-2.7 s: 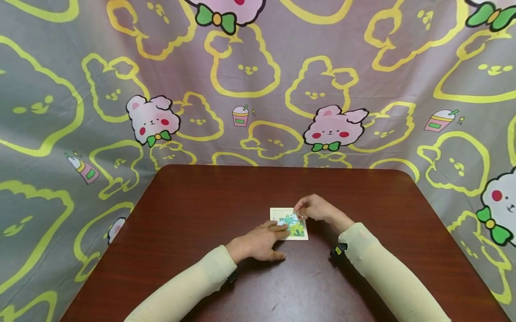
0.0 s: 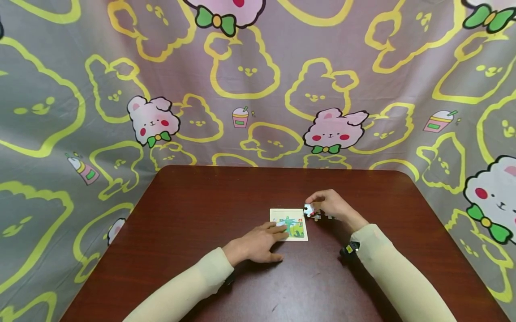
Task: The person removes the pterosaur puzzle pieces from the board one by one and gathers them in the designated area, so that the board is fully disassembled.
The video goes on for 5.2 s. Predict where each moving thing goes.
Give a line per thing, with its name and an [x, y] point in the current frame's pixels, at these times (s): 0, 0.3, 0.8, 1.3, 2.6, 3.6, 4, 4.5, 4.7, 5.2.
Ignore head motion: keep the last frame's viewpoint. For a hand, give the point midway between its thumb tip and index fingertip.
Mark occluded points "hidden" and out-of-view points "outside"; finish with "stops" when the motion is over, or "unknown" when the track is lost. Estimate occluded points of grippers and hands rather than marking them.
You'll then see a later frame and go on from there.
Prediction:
pale blue puzzle piece with red patch: [309, 210] [314, 210] [323, 209] [337, 211] [348, 215] hidden hidden [348, 214] stops
right hand: [309, 205] [315, 205] [324, 203] [338, 206] [347, 207] [315, 204] [301, 209] [288, 214] [286, 216] [281, 218]

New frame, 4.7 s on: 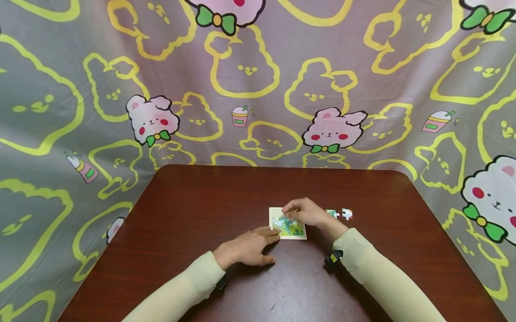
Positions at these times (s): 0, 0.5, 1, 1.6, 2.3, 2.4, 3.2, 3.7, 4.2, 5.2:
light blue puzzle piece: [277, 223] [277, 223] [278, 222] [278, 221] [277, 222] [277, 221] [280, 218] [292, 217] [308, 221] [317, 228]
right hand: [285, 215] [280, 217] [280, 218] [280, 217] [280, 218] [280, 219] [282, 213] [293, 213] [307, 217] [317, 222]

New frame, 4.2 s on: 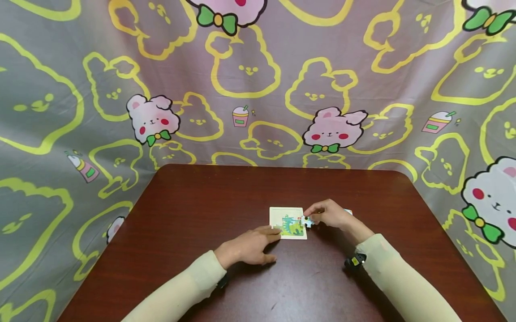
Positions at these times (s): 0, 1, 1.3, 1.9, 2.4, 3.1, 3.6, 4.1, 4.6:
light blue puzzle piece: [308, 222] [317, 229] stops
right hand: [308, 217] [317, 223] [314, 220] [297, 216] [290, 216] stops

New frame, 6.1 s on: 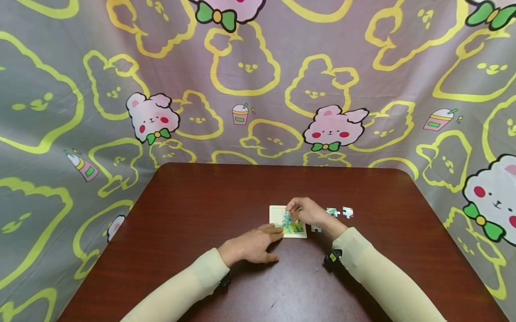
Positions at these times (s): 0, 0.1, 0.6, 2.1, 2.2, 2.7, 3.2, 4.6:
teal puzzle piece: [288, 218] [288, 218] [290, 217] [321, 221] [323, 223] [332, 226] [331, 231] [331, 231]
right hand: [289, 215] [289, 215] [291, 212] [322, 215] [324, 216] [332, 219] [322, 213] [296, 216]

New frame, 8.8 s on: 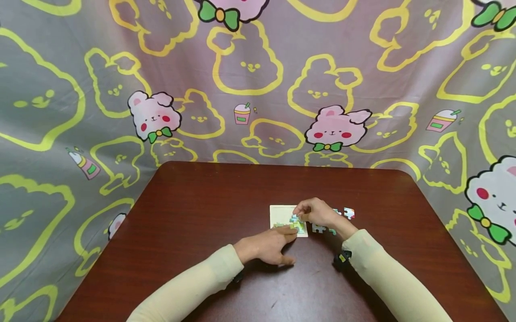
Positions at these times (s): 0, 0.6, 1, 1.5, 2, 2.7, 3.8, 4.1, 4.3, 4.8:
blue and yellow-green puzzle piece: [295, 219] [296, 221] [296, 220] [297, 220] [303, 208] [311, 213] [332, 218] [337, 220] [342, 222] [350, 226]
right hand: [296, 217] [299, 217] [297, 217] [300, 217] [306, 204] [313, 210] [333, 215] [340, 217] [343, 219] [351, 224]

